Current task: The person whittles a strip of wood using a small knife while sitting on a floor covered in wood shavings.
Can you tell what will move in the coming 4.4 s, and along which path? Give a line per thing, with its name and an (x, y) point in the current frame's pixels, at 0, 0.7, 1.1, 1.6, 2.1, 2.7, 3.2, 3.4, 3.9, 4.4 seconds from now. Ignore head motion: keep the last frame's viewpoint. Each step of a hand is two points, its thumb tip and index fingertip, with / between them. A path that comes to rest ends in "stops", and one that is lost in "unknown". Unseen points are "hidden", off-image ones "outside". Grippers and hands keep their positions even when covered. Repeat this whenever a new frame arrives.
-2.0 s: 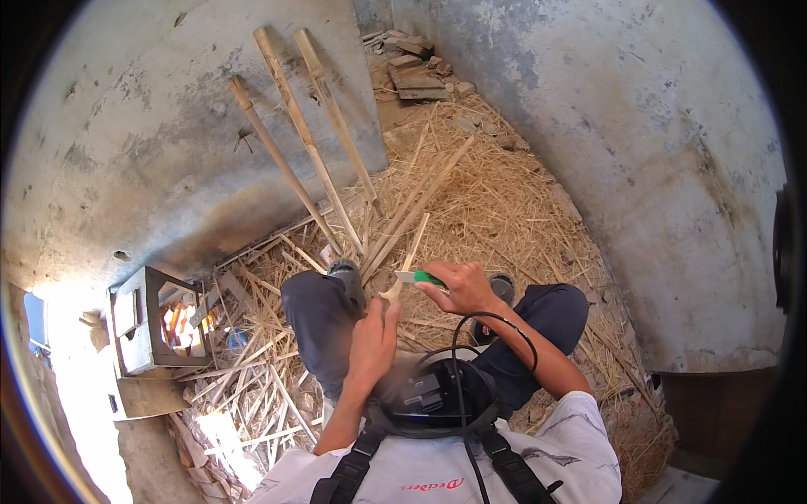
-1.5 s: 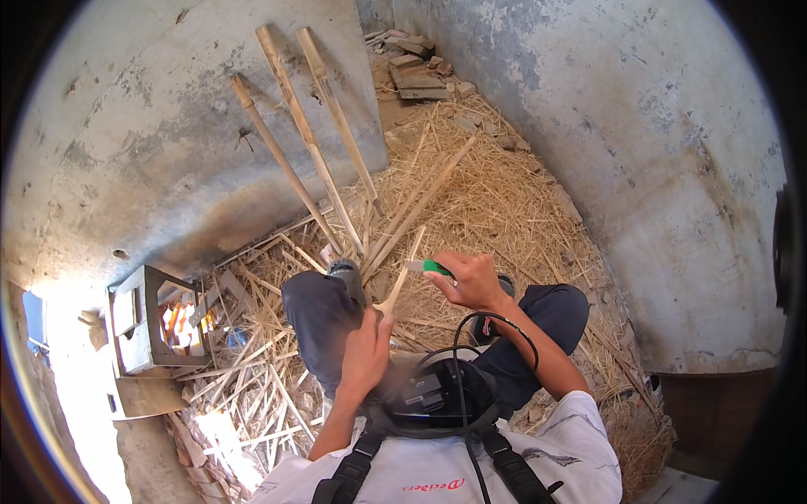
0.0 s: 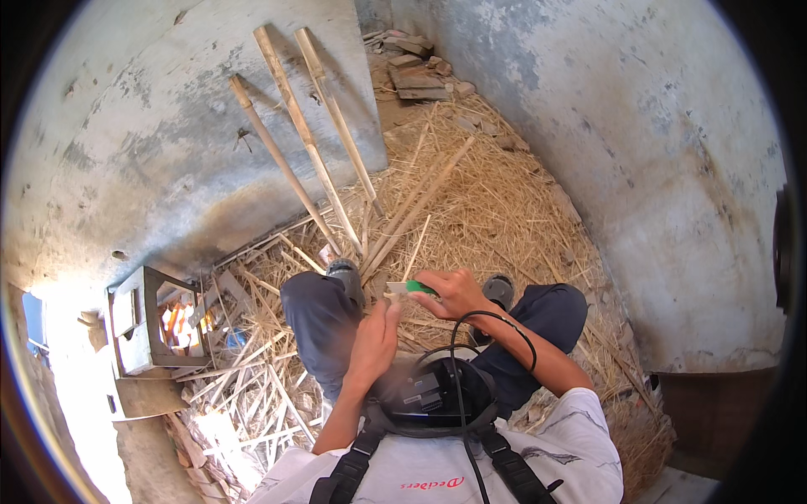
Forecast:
flat bamboo strip: (392, 302) (386, 310) (388, 322) (391, 298) (390, 301) (384, 306) (377, 315) (377, 335) (398, 297) (431, 285)
green utility knife: (417, 287) (429, 270) (466, 236) (420, 290) (422, 285) (421, 280) (429, 268) (479, 219) (474, 228) (506, 218)
left hand: (397, 306)/(390, 313) (388, 317)/(383, 327) (393, 332)/(383, 333) (401, 313)/(382, 311) (401, 314)/(383, 313) (392, 318)/(377, 326) (383, 329)/(374, 333) (383, 346)/(371, 354) (404, 310)/(397, 316) (438, 298)/(436, 302)
right hand: (412, 297)/(419, 284) (423, 277)/(430, 265) (459, 241)/(463, 239) (415, 299)/(421, 286) (416, 295)/(423, 282) (415, 290)/(423, 276) (424, 277)/(433, 265) (470, 222)/(477, 222) (455, 229)/(447, 225) (485, 209)/(483, 206)

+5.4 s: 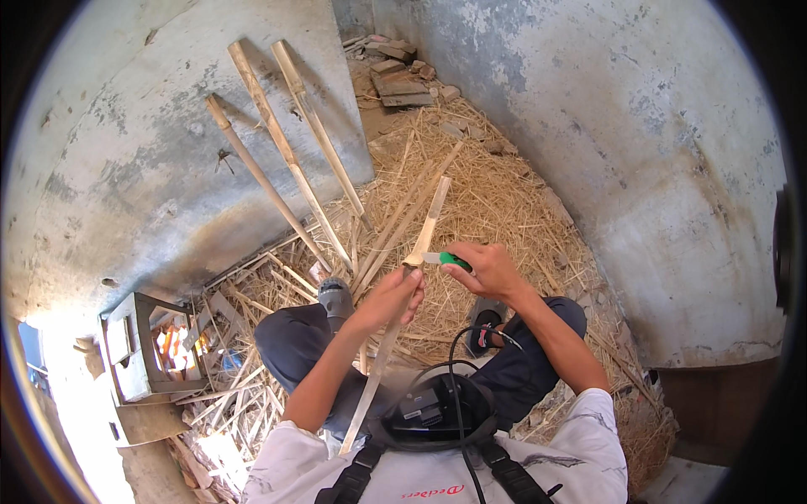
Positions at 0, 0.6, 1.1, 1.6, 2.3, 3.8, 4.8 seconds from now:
flat bamboo strip: (411, 265) (410, 269) (410, 278) (416, 290) (409, 282) stops
green utility knife: (451, 260) (439, 263) (453, 250) (501, 207) (431, 273) (457, 244) (433, 268)
left hand: (420, 270)/(421, 288) (423, 280)/(415, 295) (422, 287)/(409, 305) (425, 303)/(412, 318) (420, 288)/(408, 300) (421, 290)/(405, 306) (414, 290)/(407, 308)
right hand: (445, 269)/(447, 254) (435, 272)/(436, 261) (447, 258)/(449, 243) (491, 213)/(495, 210) (426, 283)/(430, 271) (451, 250)/(456, 245) (428, 277)/(434, 266)

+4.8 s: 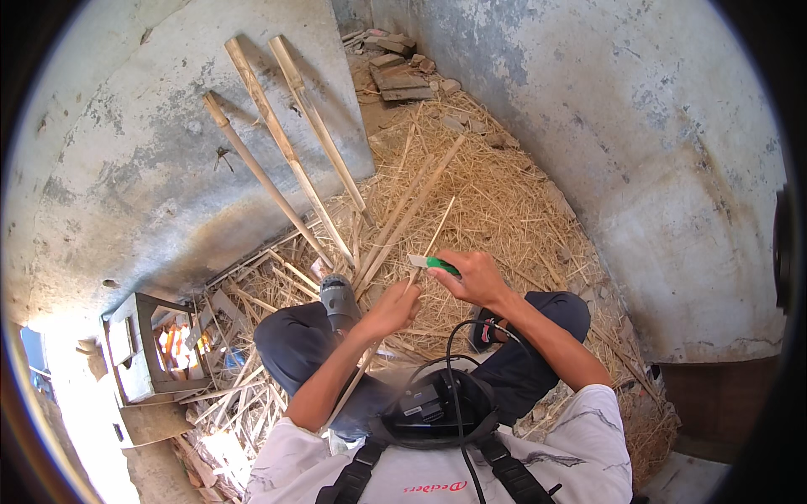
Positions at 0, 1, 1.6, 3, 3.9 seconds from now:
green utility knife: (438, 263) (450, 253) (437, 262) (473, 224) (445, 262)
left hand: (418, 286)/(412, 304) (410, 275)/(405, 302) (413, 276)/(413, 286) (415, 283)/(408, 304) (423, 279)/(413, 270)
right hand: (432, 272)/(438, 262) (443, 261)/(450, 252) (432, 270)/(438, 260) (465, 229)/(471, 223) (441, 272)/(444, 258)

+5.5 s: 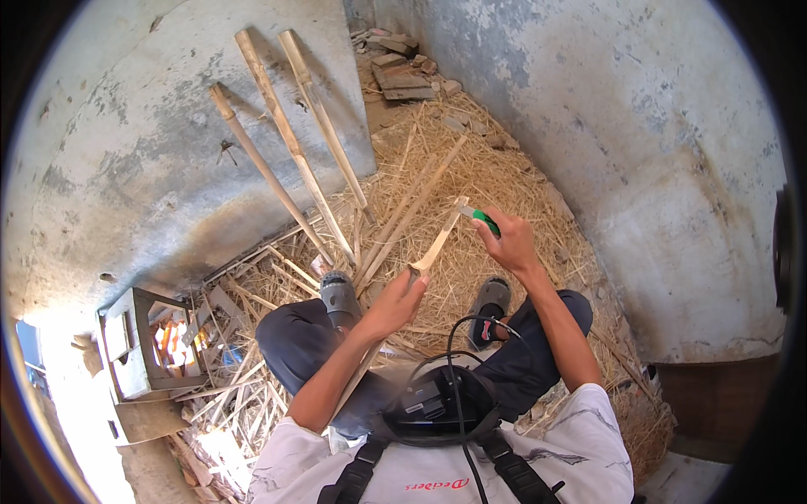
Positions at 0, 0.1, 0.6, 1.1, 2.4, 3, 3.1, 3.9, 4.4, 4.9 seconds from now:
flat bamboo strip: (419, 270) (420, 274) (416, 268) (417, 270) (426, 284) (434, 279) (434, 280) (428, 281) (418, 279) (411, 272)
green utility knife: (483, 218) (504, 198) (457, 249) (443, 254) (495, 216) (503, 215) (503, 216) (496, 218) (483, 211) (442, 257)
left hand: (427, 280)/(413, 295) (429, 282)/(413, 298) (415, 267)/(410, 293) (417, 269)/(413, 293) (420, 275)/(430, 310) (436, 278)/(437, 251) (437, 278)/(441, 252) (430, 278)/(438, 259) (423, 303)/(428, 283) (418, 288)/(423, 273)
right hand: (480, 217)/(485, 213) (500, 202)/(502, 203) (451, 254)/(455, 247) (437, 264)/(442, 254) (476, 214)/(467, 207) (475, 218)/(476, 206) (474, 219)/(476, 206) (468, 225)/(469, 209) (479, 216)/(475, 211) (439, 266)/(443, 254)

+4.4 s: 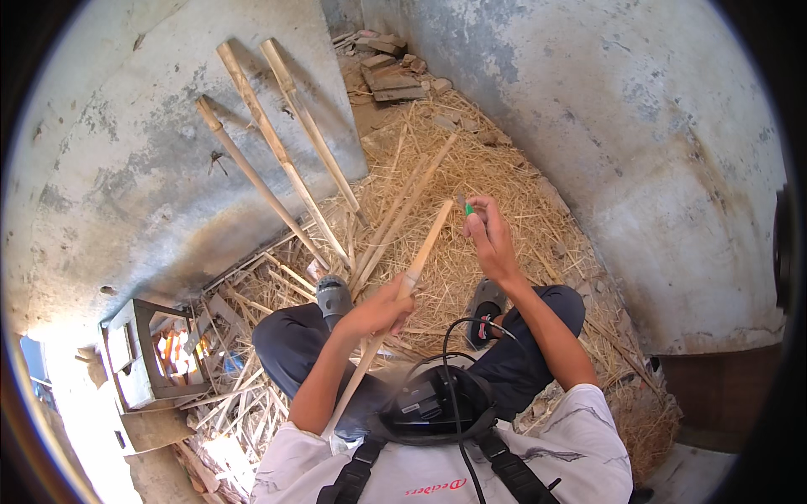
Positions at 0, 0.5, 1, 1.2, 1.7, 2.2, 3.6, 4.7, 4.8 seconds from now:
green utility knife: (470, 212) (431, 260) (430, 257) (442, 243) (461, 230) (430, 260) (439, 242) (432, 255) (429, 259)
left hand: (413, 306)/(419, 286) (408, 291)/(412, 276) (423, 292)/(417, 276) (423, 292)/(417, 280) (420, 288)/(419, 279) (419, 279)/(415, 269) (419, 279)/(415, 286) (415, 267)/(402, 294) (421, 270)/(406, 295)
right hand: (466, 217)/(462, 212) (427, 269)/(432, 256) (427, 265)/(431, 252) (437, 251)/(442, 240) (458, 234)/(465, 232) (427, 268)/(434, 257) (432, 255)/(439, 244) (427, 264)/(436, 256) (425, 268)/(433, 258)

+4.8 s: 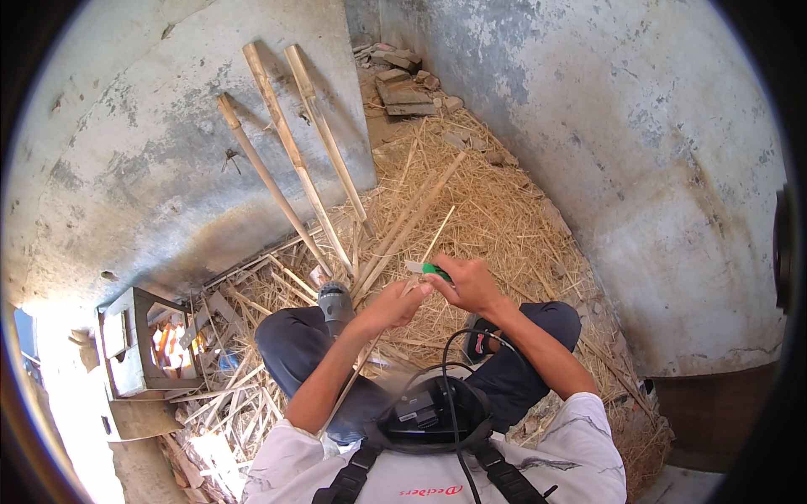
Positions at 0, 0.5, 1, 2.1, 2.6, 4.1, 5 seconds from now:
flat bamboo strip: (414, 280) (414, 278) (413, 281) (423, 291) (398, 288) (405, 287) (409, 280)
green utility knife: (434, 270) (436, 264) (454, 246) (493, 231) (470, 234) (450, 250) (432, 273)
left hand: (425, 280)/(409, 303) (422, 283)/(408, 305) (422, 284)/(405, 306) (419, 296)/(434, 303) (415, 289)/(417, 297) (419, 291)/(401, 296) (423, 288)/(406, 285)
right hand: (429, 278)/(437, 269) (431, 272)/(438, 262) (450, 251)/(457, 244) (471, 232)/(466, 228) (463, 242)/(463, 236) (447, 253)/(452, 248) (428, 282)/(433, 271)

